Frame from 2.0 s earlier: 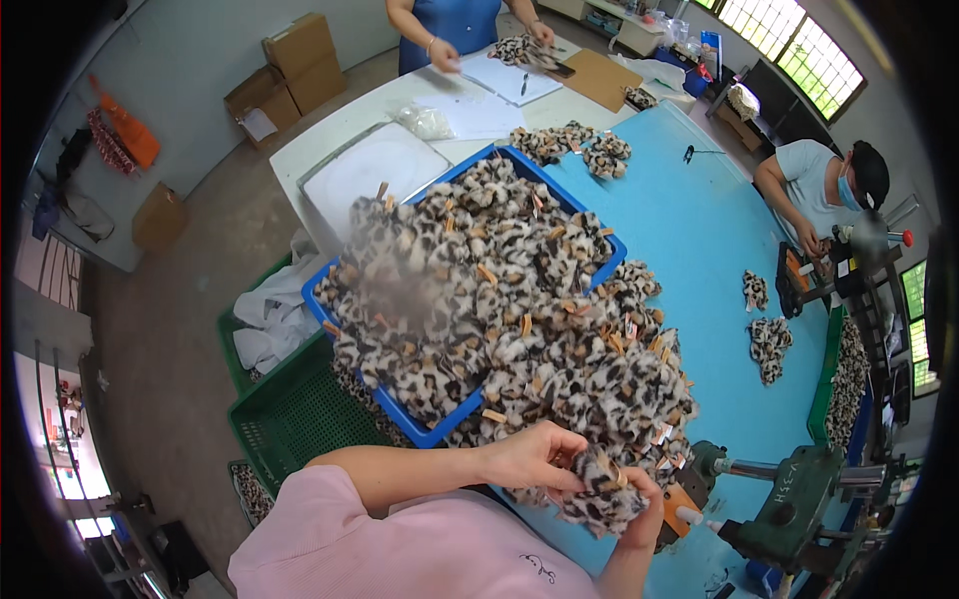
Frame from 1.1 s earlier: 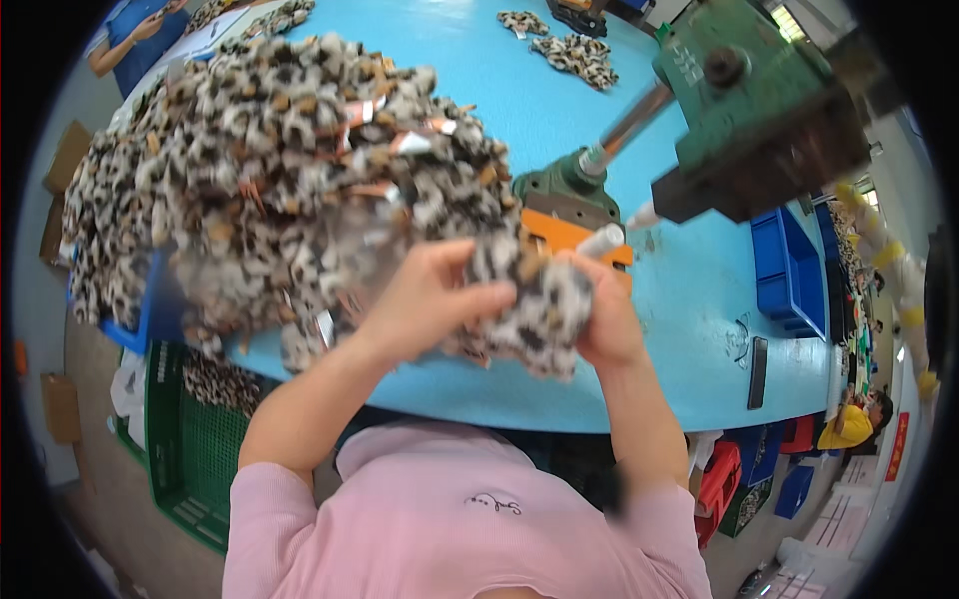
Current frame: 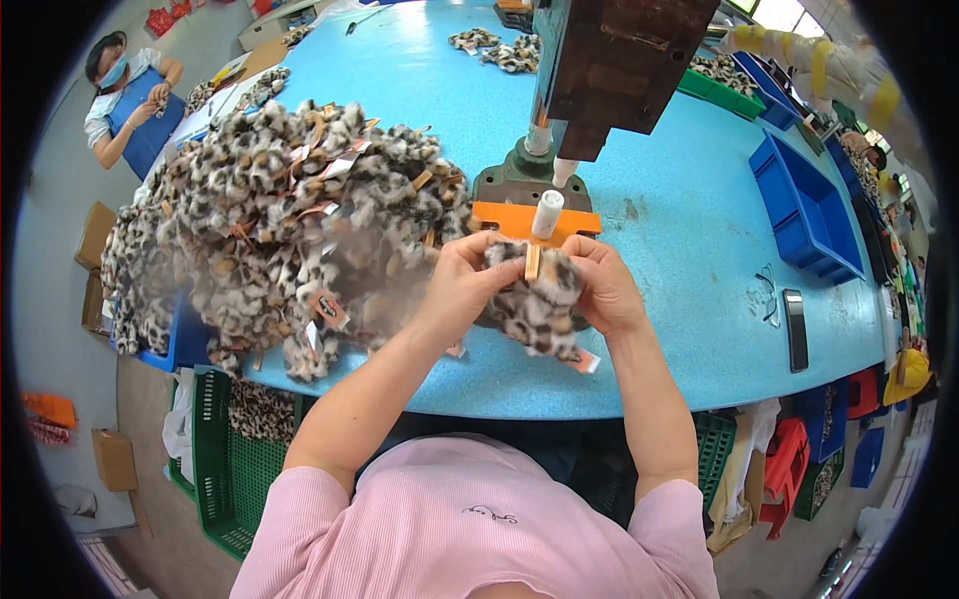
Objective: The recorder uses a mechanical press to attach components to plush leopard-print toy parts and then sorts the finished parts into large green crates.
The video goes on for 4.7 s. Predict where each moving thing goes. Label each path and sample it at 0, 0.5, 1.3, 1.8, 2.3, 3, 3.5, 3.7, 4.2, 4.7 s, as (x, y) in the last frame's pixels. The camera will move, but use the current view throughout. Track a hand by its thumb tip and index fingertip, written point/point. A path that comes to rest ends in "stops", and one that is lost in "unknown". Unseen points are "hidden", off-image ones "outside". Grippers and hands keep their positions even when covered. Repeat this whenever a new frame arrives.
leopard-print plush toy part: (535, 299) (542, 228) (544, 231) (546, 229) (532, 231) (557, 275) (549, 239) (542, 225) (545, 225) (550, 228)
tape-wrapped press lever: (827, 75) (827, 75) (827, 75) (827, 75) (737, 235) (823, 68) stops
left hand: (521, 260)/(522, 249) (525, 192)/(511, 195) (567, 225)/(556, 202) (570, 226)/(554, 207) (546, 233)/(530, 194) (538, 243)/(547, 243) (516, 193)/(534, 197) (523, 188)/(523, 191) (525, 206)/(529, 200) (527, 204)/(532, 197)
right hand: (561, 258)/(557, 261) (569, 198)/(566, 197) (560, 201)/(559, 194) (558, 182)/(552, 187) (812, 390)/(779, 349) (592, 227)/(570, 243) (569, 214)/(573, 209) (568, 196)/(568, 196) (560, 204)/(558, 201) (569, 199)/(569, 189)

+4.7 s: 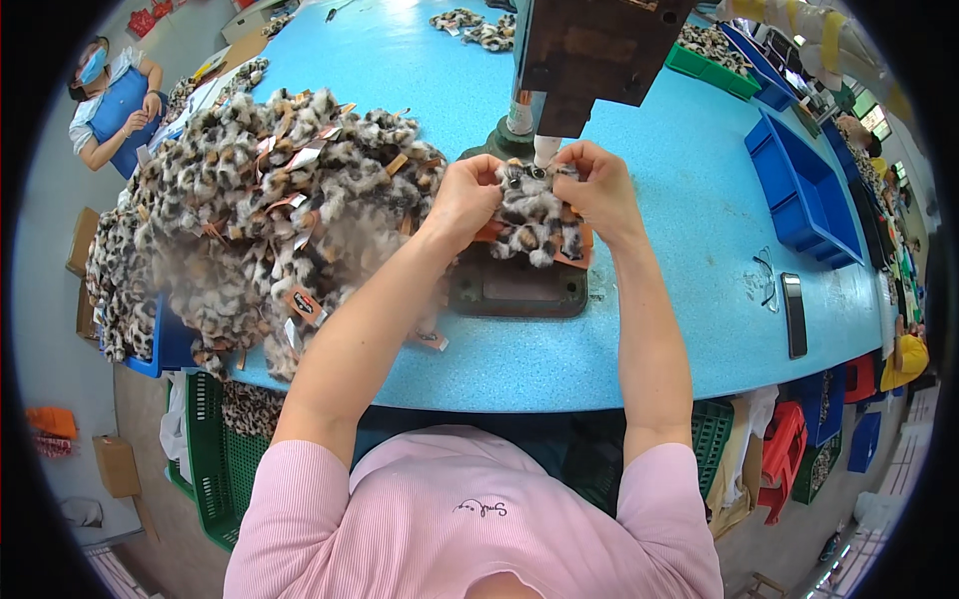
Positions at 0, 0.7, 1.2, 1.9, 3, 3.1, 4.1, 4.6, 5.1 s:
leopard-print plush toy part: (533, 213) (534, 216) (530, 211) (542, 236) (535, 208) (540, 209) (393, 88) hidden hidden
tape-wrapped press lever: (821, 33) (821, 33) (771, 219) hidden hidden hidden hidden hidden hidden
left hand: (509, 188)/(514, 181) (505, 194)/(506, 180) (497, 197)/(507, 191) (514, 210)/(521, 214) (500, 194)/(507, 201) (499, 194)/(506, 201) (399, 356)/(357, 317) (357, 485)/(353, 484) (364, 496)/(360, 487)
right hand: (553, 182)/(553, 171) (545, 166)/(541, 173) (829, 435)/(813, 386) (568, 190)/(567, 185) (832, 123)/(837, 121) (869, 133)/(881, 141) (472, 107)/(469, 55) (431, 115)/(436, 90) (301, 179)/(303, 165)

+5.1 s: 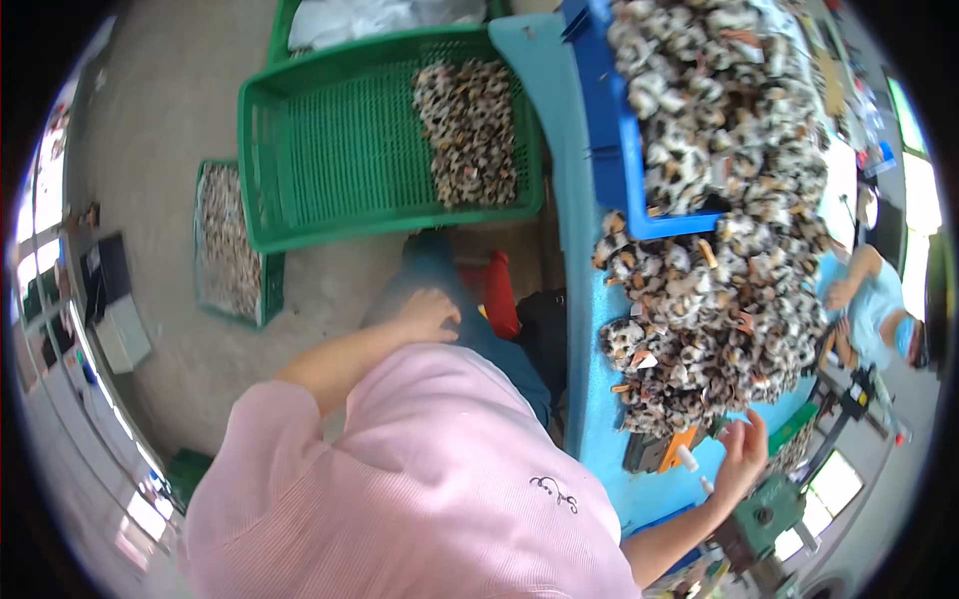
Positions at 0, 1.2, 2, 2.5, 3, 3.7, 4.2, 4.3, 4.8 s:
bunch of leopard-print plush parts: hidden (762, 297) (811, 367) (839, 336) (376, 158) (337, 118) stops
bunch of leopard-print plush parts: hidden hidden hidden hidden hidden hidden (785, 424) (785, 461) (430, 183)
left hand: (452, 339)/(453, 324) (715, 281)/(787, 281) (788, 349)/(824, 352) (803, 305)/(904, 291) (347, 166)/(351, 134) (340, 214)/(343, 210) (326, 222)/(330, 218) (320, 221)/(325, 215) (330, 162)/(350, 171)
right hand: (738, 424)/(746, 412) (720, 318)/(786, 327) (787, 368)/(798, 369) (743, 297)/(769, 282) (381, 174)/(397, 166) (739, 336)/(774, 339) (763, 440)/(770, 434) (752, 488)/(759, 482) (424, 222)/(431, 208)

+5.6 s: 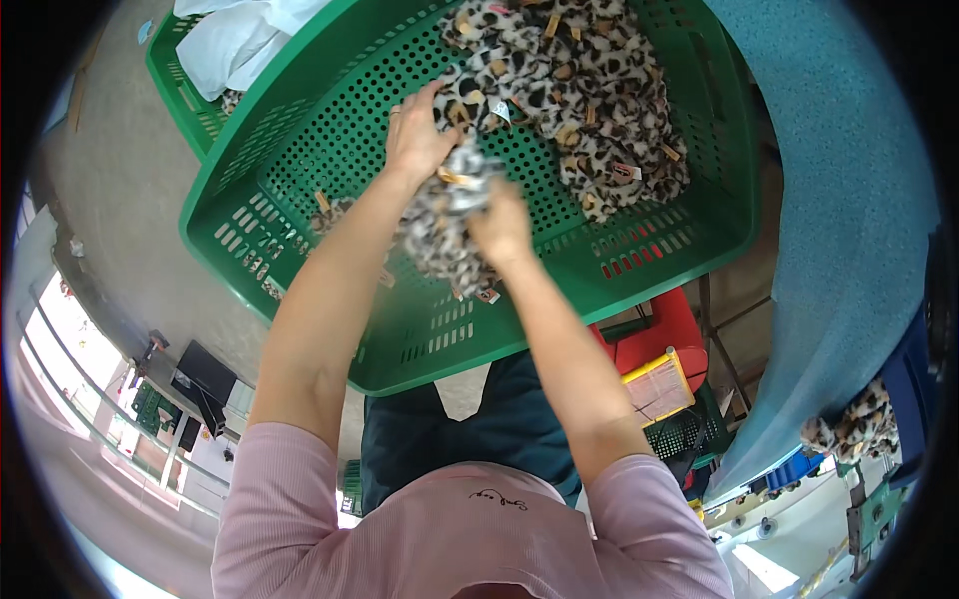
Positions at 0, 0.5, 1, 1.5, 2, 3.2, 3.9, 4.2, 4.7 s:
bunch of leopard-print plush parts: (450, 225) (452, 263) (452, 263) (452, 263) (452, 263) (452, 263) hidden hidden hidden
leopard-print plush toy part: (470, 97) (425, 57) (427, 58) (427, 58) (427, 58) (427, 58) (427, 58) (427, 58) hidden
leopard-print plush toy part: hidden (470, 153) (463, 172) (482, 207) (482, 207) (496, 160) stops
leopard-print plush toy part: hidden hidden hidden hidden hidden (484, 254) (492, 261) (516, 206) (517, 202)
leopard-print plush toy part: hidden hidden hidden hidden hidden hidden (452, 282) (450, 278) (550, 240)
left hand: (454, 129)/(439, 87) (404, 53)/(396, 34) (440, 186)/(431, 148) (456, 150)/(465, 114) (432, 105)/(418, 75) (444, 198)/(435, 173) (457, 253)/(454, 222) (437, 275)/(441, 253) (489, 241)/(478, 222)
right hand: (479, 217)/(488, 186) (491, 149)/(486, 138) (492, 176)/(486, 173) (510, 193)/(522, 169) (493, 214)/(514, 181) (516, 160)/(513, 150) (500, 250)/(513, 234) (536, 192)/(527, 176) (571, 229)/(560, 210)

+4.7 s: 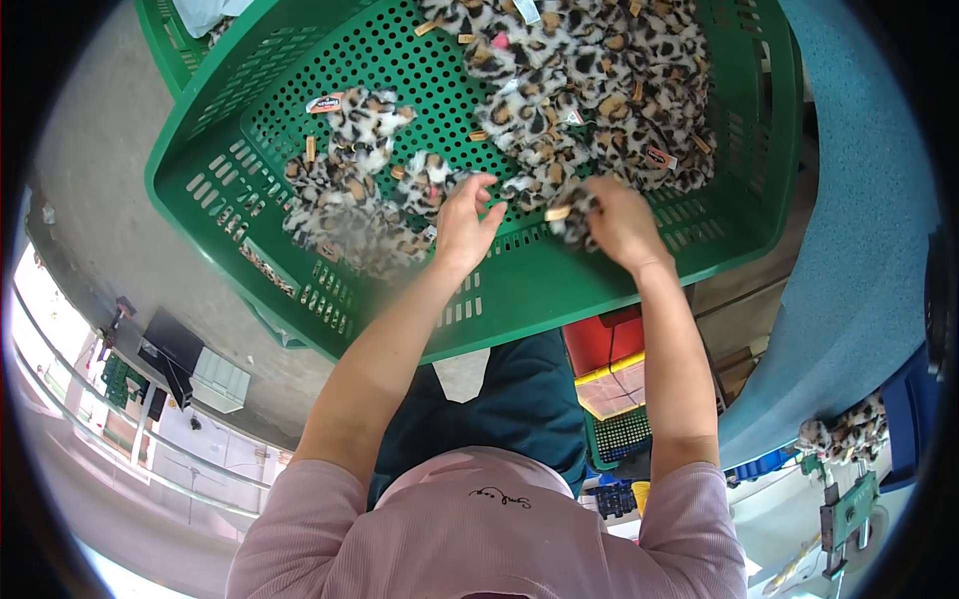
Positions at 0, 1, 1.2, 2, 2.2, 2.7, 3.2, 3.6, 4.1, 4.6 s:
leopard-print plush toy part: (577, 217) (563, 199) (561, 197) (561, 197) (561, 197) hidden hidden hidden hidden hidden
leopard-print plush toy part: (430, 183) (402, 31) (396, 38) stops
leopard-print plush toy part: (367, 123) (367, 123) (373, 130) (446, 113) stops
leopard-print plush toy part: hidden hidden hidden (403, 190) (460, 188) (467, 182) (465, 162) stops
leopard-print plush toy part: hidden hidden hidden hidden (408, 258) (395, 232) (446, 246) (483, 212) (477, 208) (480, 200)
leopard-print plush toy part: hidden hidden hidden hidden hidden hidden (371, 252) (371, 252) (409, 248) (384, 247)
left hand: (503, 211)/(491, 188) (369, 97)/(334, 56) (369, 132)/(348, 103) (407, 204)/(387, 155) (406, 207)/(393, 161) (391, 220)/(374, 207) (446, 248)/(443, 242) (456, 238)/(431, 213) (428, 248)/(426, 235) (395, 249)/(381, 212)
right hand: (598, 208)/(589, 187) (424, 47)/(439, 24) (436, 85)/(455, 50) (407, 214)/(426, 181) (473, 176)/(480, 167) (484, 197)/(498, 162) (491, 178)/(507, 173) (517, 202)/(509, 195) (482, 249)/(474, 212) (507, 230)/(503, 225)

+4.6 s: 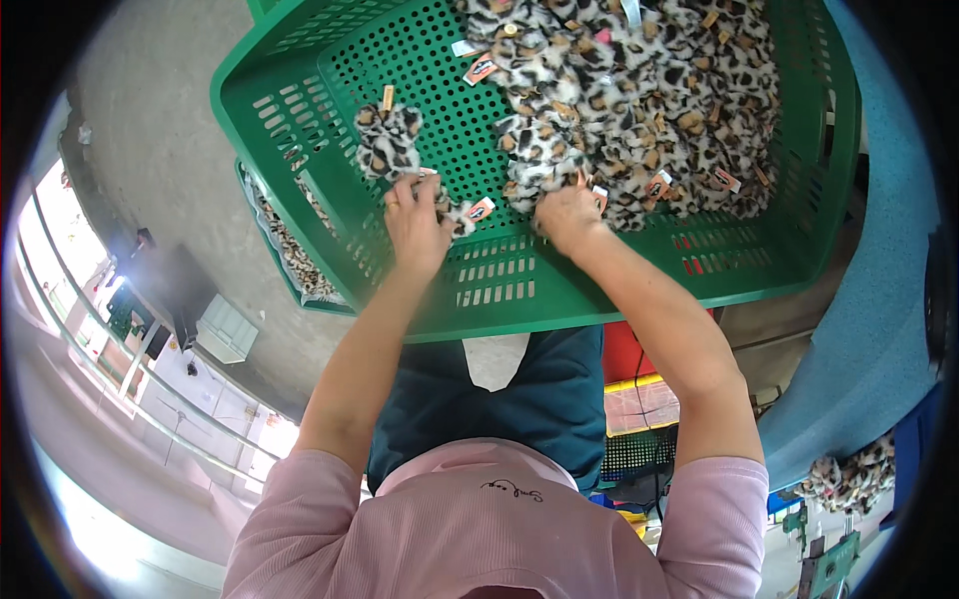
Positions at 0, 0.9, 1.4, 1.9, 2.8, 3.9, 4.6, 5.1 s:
leopard-print plush toy part: (390, 139) (378, 67) (355, 151) (435, 185) (325, 71) stops
leopard-print plush toy part: hidden hidden hidden hidden (397, 137) (434, 129) (381, 118) (424, 188)
small bunch of leopard-print plush parts: hidden (865, 480) (838, 423) (824, 463) (497, 206) (485, 262) (481, 223) (462, 106)
left hand: (445, 220)/(439, 179) (360, 70)/(351, 45) (333, 150)/(332, 134) (418, 186)/(408, 162) (366, 79)/(361, 39) (436, 153)/(420, 104) (375, 116)/(366, 82) (418, 180)/(429, 139)
right hand: (560, 222)/(557, 217) (814, 428)/(823, 425) (833, 438)/(877, 440) (830, 472)/(843, 468) (495, 186)/(489, 162) (480, 239)/(471, 219) (479, 202)/(479, 175) (482, 92)/(505, 67)

